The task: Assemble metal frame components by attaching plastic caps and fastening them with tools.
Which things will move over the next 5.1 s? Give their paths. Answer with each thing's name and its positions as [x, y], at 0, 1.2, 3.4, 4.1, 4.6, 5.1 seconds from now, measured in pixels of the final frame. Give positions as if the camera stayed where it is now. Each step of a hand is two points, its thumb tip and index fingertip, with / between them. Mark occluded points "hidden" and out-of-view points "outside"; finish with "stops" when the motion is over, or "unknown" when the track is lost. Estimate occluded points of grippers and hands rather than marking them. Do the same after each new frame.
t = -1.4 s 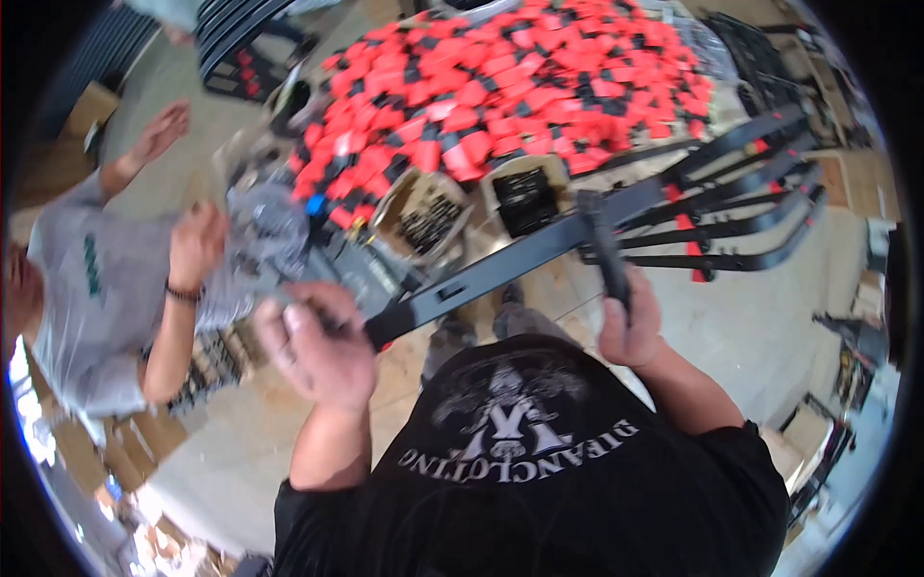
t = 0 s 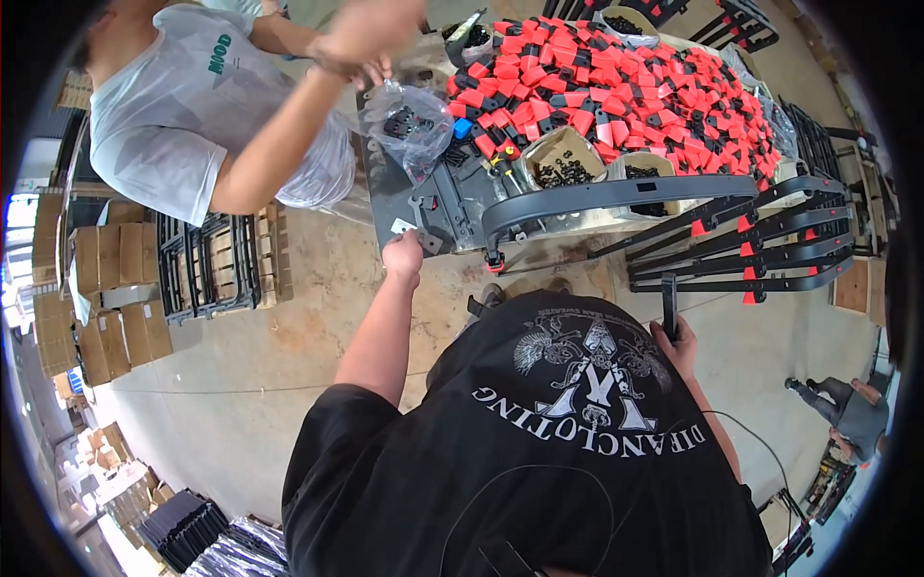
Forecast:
short black metal bar: [670, 306] [614, 261] [643, 349] [636, 313] [623, 320] [623, 322]
black padded T-handle tool: hidden hidden [435, 24] outside [444, 67] [532, 141]
left hand: [411, 232]/[417, 238] [446, 224]/[445, 226] [441, 29]/[428, 36] outside [429, 105]/[429, 70] [496, 168]/[504, 151]
right hand: [654, 324]/[665, 337] [615, 282]/[627, 283] [639, 366]/[640, 370] [632, 339]/[639, 340] [623, 347]/[629, 346] [622, 349]/[630, 348]

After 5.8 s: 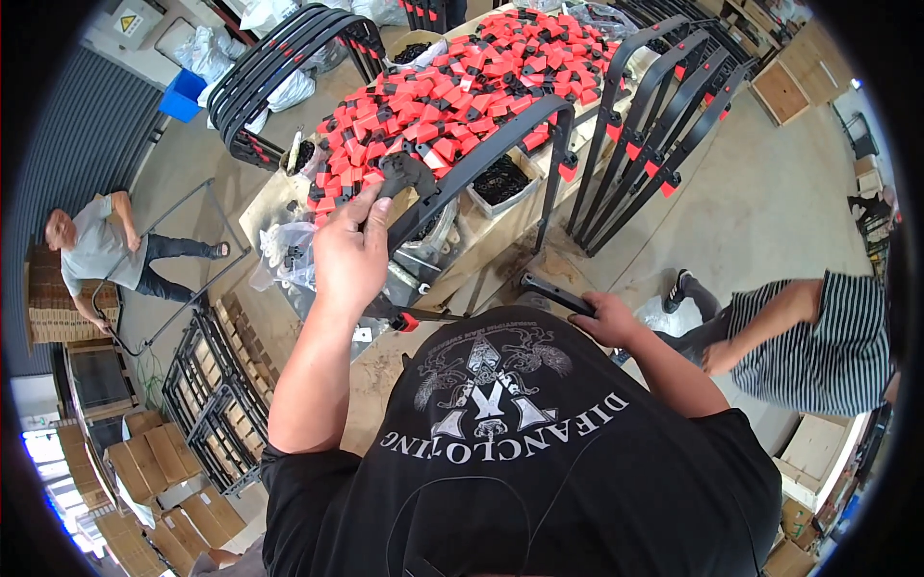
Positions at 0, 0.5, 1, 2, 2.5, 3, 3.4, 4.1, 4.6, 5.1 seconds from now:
short black metal bar: [559, 296] [561, 247] [424, 81] [422, 70] [421, 66] outside [513, 47] [632, 293] [635, 289] [645, 308]
black padded T-handle tool: [406, 175] [414, 183] [415, 185] [412, 190] [419, 190] [421, 188] [388, 175] [286, 210] [304, 155] [307, 155]
left hand: [382, 203]/[374, 187] [397, 210]/[389, 190] [398, 215]/[388, 194] [395, 219]/[382, 205] [398, 214]/[384, 204] [401, 216]/[386, 203] [361, 216]/[353, 207] [292, 231]/[293, 230] [306, 172]/[299, 173] [350, 164]/[347, 164]
right hand: [574, 320]/[584, 312] [580, 281]/[585, 277] [486, 121]/[505, 98] [437, 45]/[469, 38] [466, 151]/[496, 147] outside [535, 121]/[546, 134] [640, 314]/[649, 315] [643, 309]/[655, 315] [646, 326]/[657, 335]

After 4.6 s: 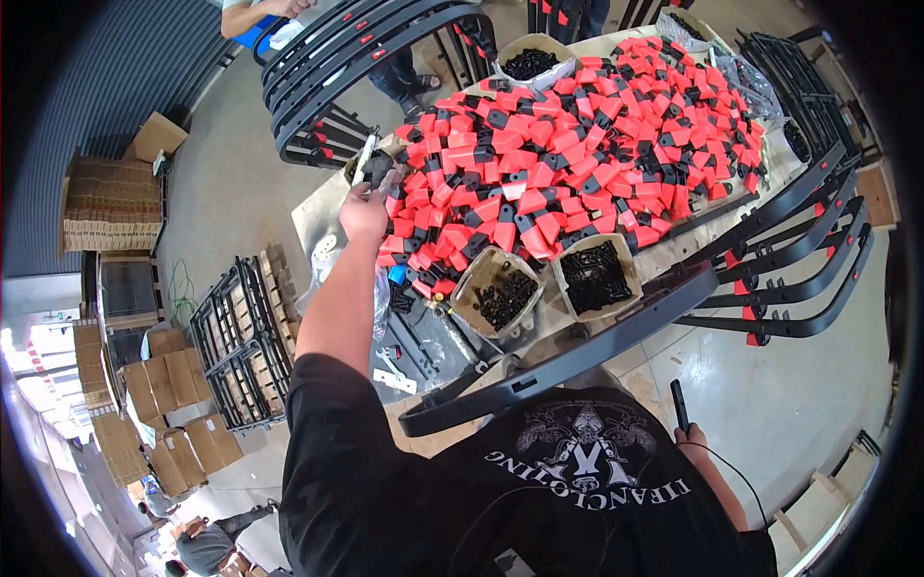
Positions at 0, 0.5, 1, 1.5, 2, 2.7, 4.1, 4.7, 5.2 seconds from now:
black U-shaped metal frame: [570, 362] [570, 362] [572, 387] [584, 424] [619, 485] [624, 506] [580, 486] stops
short black metal bar: [680, 408] [681, 426] [644, 418] [641, 454] [681, 435] [699, 437] [725, 429] [721, 436] [715, 429]
left hand: [379, 194]/[370, 189] [434, 249]/[430, 236] [541, 384]/[539, 385] [560, 402]/[560, 417] [591, 469]/[592, 481] [609, 498]/[612, 494] [448, 356]/[451, 355] [436, 298]/[442, 298] [458, 288]/[459, 290]
right hand: [678, 431]/[686, 439] [674, 445]/[679, 453] [637, 439]/[640, 445] [630, 472]/[630, 478] [672, 456]/[673, 462] [693, 450]/[696, 453] [683, 438]/[677, 439] [678, 444]/[674, 446] [673, 445]/[669, 447]

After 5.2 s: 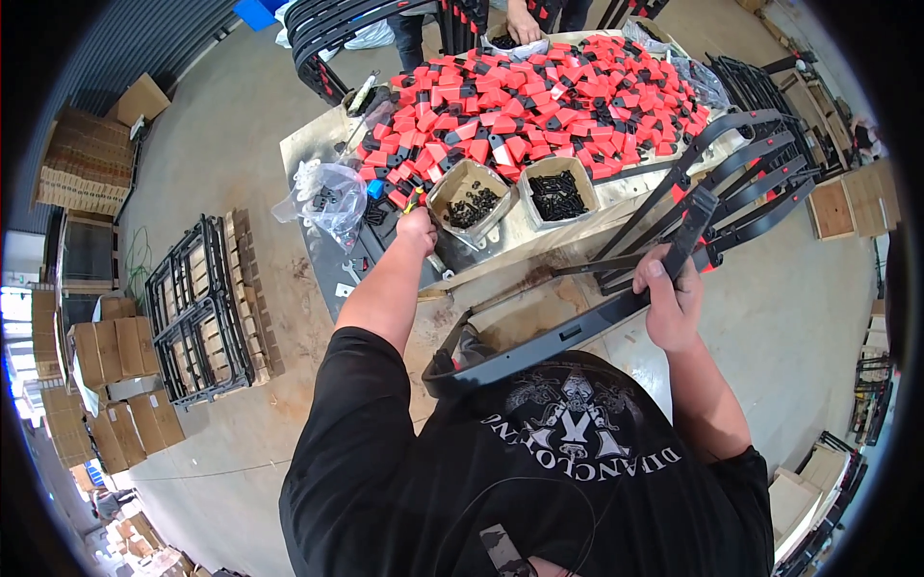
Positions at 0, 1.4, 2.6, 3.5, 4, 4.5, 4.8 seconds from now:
black U-shaped metal frame: [566, 336] [494, 206] [545, 183] [587, 159] stops
short black metal bar: [686, 238] [582, 87] [568, 111] hidden outside [561, 52] [569, 13]
yellow and black T-handle hex key: [413, 201] [264, 206] [532, 82] [498, 128] [501, 121] [505, 120] [499, 114]
left hand: [427, 212]/[428, 212] [299, 205]/[310, 185] [520, 134]/[512, 149] [539, 142]/[533, 133] [533, 134]/[534, 127] [541, 139]/[537, 129] [530, 127]/[528, 120]
right hand: [651, 262]/[648, 270] [566, 118]/[568, 129] [568, 149]/[562, 144] [723, 37]/outside [661, 85]/[667, 78] [619, 128]/[638, 120] [649, 112]/[662, 115]

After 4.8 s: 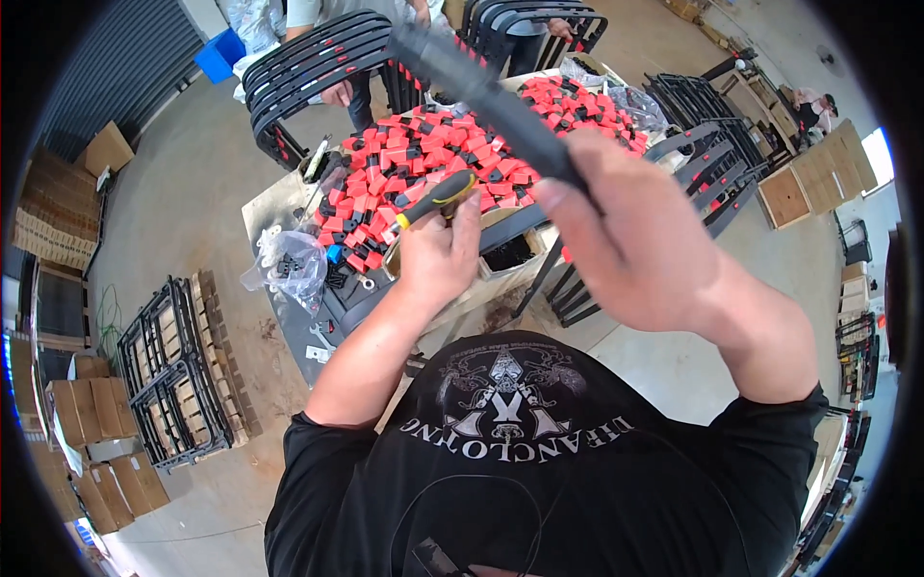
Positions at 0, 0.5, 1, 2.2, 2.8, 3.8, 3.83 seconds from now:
black U-shaped metal frame: [502, 231] [483, 251] [492, 305] [509, 305] [510, 300] [506, 219] [506, 219]
short black metal bar: [491, 108] [514, 153] [572, 204] [606, 230] [608, 228] [482, 132] [479, 129]
yellow and black T-handle hex key: [437, 198] [375, 207] [349, 259] [411, 286] [415, 294] [419, 202] [420, 202]
left hand: [468, 197]/[467, 190] [420, 198]/[424, 215] [377, 250]/[384, 287] [453, 281]/[442, 298] [470, 287]/[451, 304] [464, 203]/[468, 209] [465, 203]/[469, 206]
right hand: [560, 192]/[574, 190] [523, 198]/[524, 196] [564, 259]/[556, 250] [581, 278]/[571, 268] [576, 277]/[566, 267] [525, 185]/[529, 175] [525, 188]/[530, 173]

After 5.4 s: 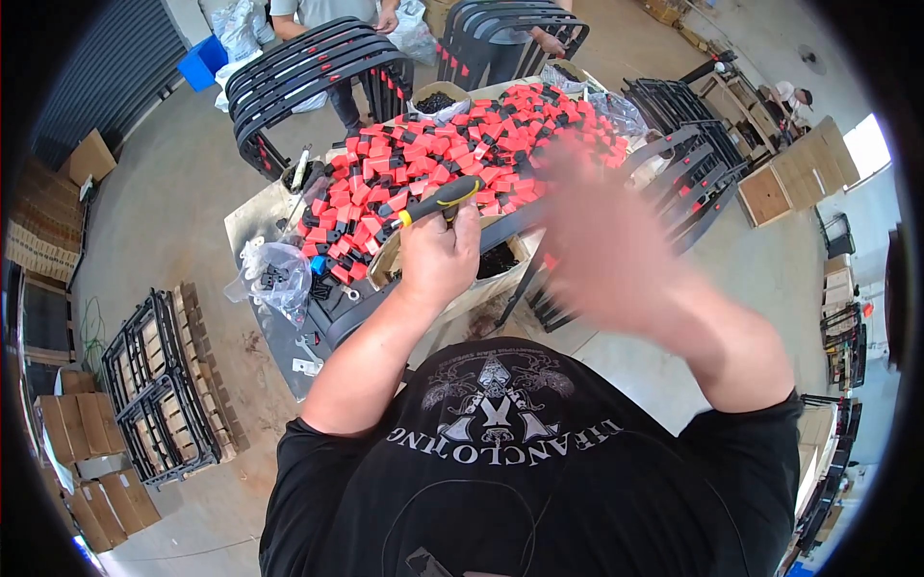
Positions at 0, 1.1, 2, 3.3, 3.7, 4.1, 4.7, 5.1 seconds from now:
black U-shaped metal frame: [498, 231] [481, 317] [490, 325] [477, 333] [446, 297] [429, 269] [453, 252] [462, 247]
short black metal bar: hidden [558, 193] [612, 234] [585, 209] [539, 167] [504, 146] [492, 152] [490, 153]
yellow and black T-handle hex key: [440, 199] [355, 330] [378, 364] hidden [315, 215] [288, 263] [371, 233] [366, 203]
left hand: [469, 208]/[467, 198] [371, 306]/[360, 315] [406, 347]/[394, 348] [483, 316]/[492, 331] [336, 233]/[338, 228] [292, 284]/[307, 278] [368, 258]/[376, 256] [389, 184]/[398, 219]
right hand: [616, 190]/[600, 184] [555, 235]/[556, 235] [585, 267]/[583, 255] [569, 248]/[560, 247] [535, 211]/[536, 211] [510, 183]/[518, 187] [502, 189]/[518, 192] [502, 192]/[518, 192]

